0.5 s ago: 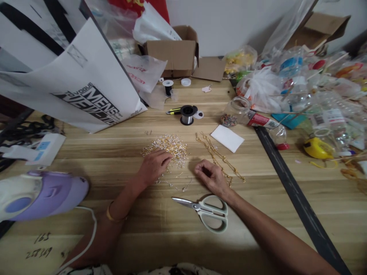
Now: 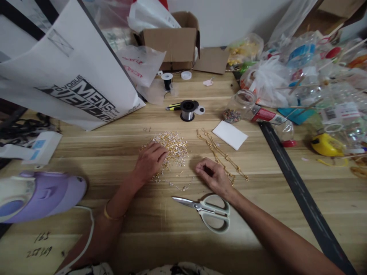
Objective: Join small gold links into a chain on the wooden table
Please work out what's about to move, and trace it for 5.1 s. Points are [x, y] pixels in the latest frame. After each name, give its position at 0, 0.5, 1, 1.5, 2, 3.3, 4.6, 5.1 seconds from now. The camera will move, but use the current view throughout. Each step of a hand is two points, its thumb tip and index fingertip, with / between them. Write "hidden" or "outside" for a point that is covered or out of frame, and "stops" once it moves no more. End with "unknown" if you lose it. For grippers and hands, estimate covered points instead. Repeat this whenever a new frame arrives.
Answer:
left hand: [167, 153]/[167, 155] [165, 153]/[166, 156] [164, 153]/[166, 155] [170, 166]/[167, 172] [171, 168]/[166, 177] [170, 166]/[166, 172] [156, 169]/[157, 173] [156, 173]/[156, 178]

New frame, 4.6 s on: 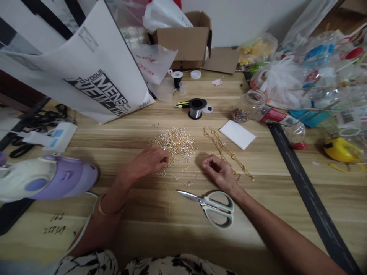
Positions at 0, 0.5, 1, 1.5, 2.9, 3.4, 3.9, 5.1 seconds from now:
left hand: [164, 162]/[163, 166] [162, 166]/[163, 171] [167, 164]/[166, 169] [161, 168]/[162, 171] [172, 170]/[170, 175] [183, 169]/[181, 174] [179, 170]/[182, 176] [172, 157]/[177, 157]

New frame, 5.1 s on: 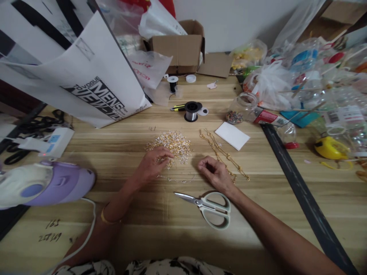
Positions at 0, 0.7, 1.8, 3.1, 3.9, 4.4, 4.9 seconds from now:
left hand: [169, 159]/[174, 159] [163, 155]/[165, 157] [169, 163]/[167, 167] [162, 150]/[161, 153] [161, 157]/[163, 159] [169, 164]/[168, 169] [169, 162]/[167, 165]

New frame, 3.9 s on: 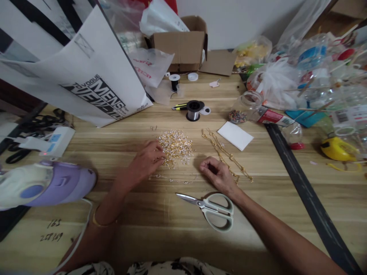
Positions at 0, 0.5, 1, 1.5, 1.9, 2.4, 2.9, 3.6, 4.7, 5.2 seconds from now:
left hand: [163, 157]/[165, 159] [171, 164]/[170, 169] [171, 162]/[169, 165] [171, 157]/[175, 150] [169, 155]/[171, 151] [124, 138]/[121, 136] [123, 140]/[122, 144] [162, 157]/[167, 159] [171, 162]/[171, 166] [172, 162]/[171, 167]

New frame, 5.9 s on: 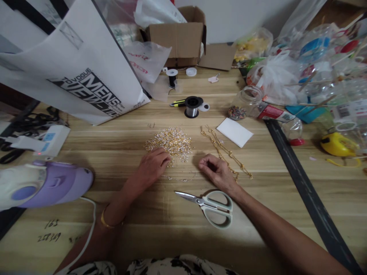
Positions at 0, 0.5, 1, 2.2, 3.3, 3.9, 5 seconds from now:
small gold link: hidden hidden hidden hidden [179, 165] [191, 172] [192, 174]
left hand: [169, 160]/[168, 164] [169, 160]/[168, 164] [169, 160]/[168, 165] [165, 161]/[167, 167] [178, 164]/[178, 168] [189, 172]/[189, 176] [191, 175]/[192, 177]
right hand: [199, 165]/[201, 168] [200, 165]/[201, 168] [200, 165]/[201, 168] [199, 166]/[201, 168] [199, 165]/[201, 168] [200, 170]/[197, 170] [196, 176]/[193, 177]

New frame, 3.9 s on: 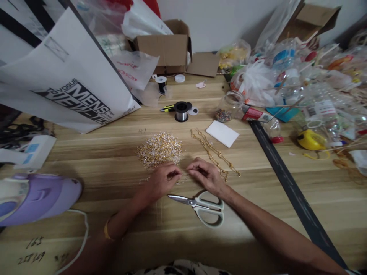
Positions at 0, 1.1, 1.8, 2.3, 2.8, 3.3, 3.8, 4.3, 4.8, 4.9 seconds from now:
left hand: [181, 175]/[181, 178] [182, 178]/[184, 179] [182, 177]/[184, 179] [182, 176]/[184, 178] [180, 174]/[182, 177] [170, 169]/[171, 172] [180, 174]/[184, 174] [186, 179]/[183, 182] stops
right hand: [190, 171]/[188, 172] [186, 178]/[184, 179] [186, 178]/[183, 178] [187, 177]/[183, 176] [187, 176]/[184, 177] [189, 171]/[188, 173] [188, 175]/[186, 175] [188, 180]/[185, 179] stops

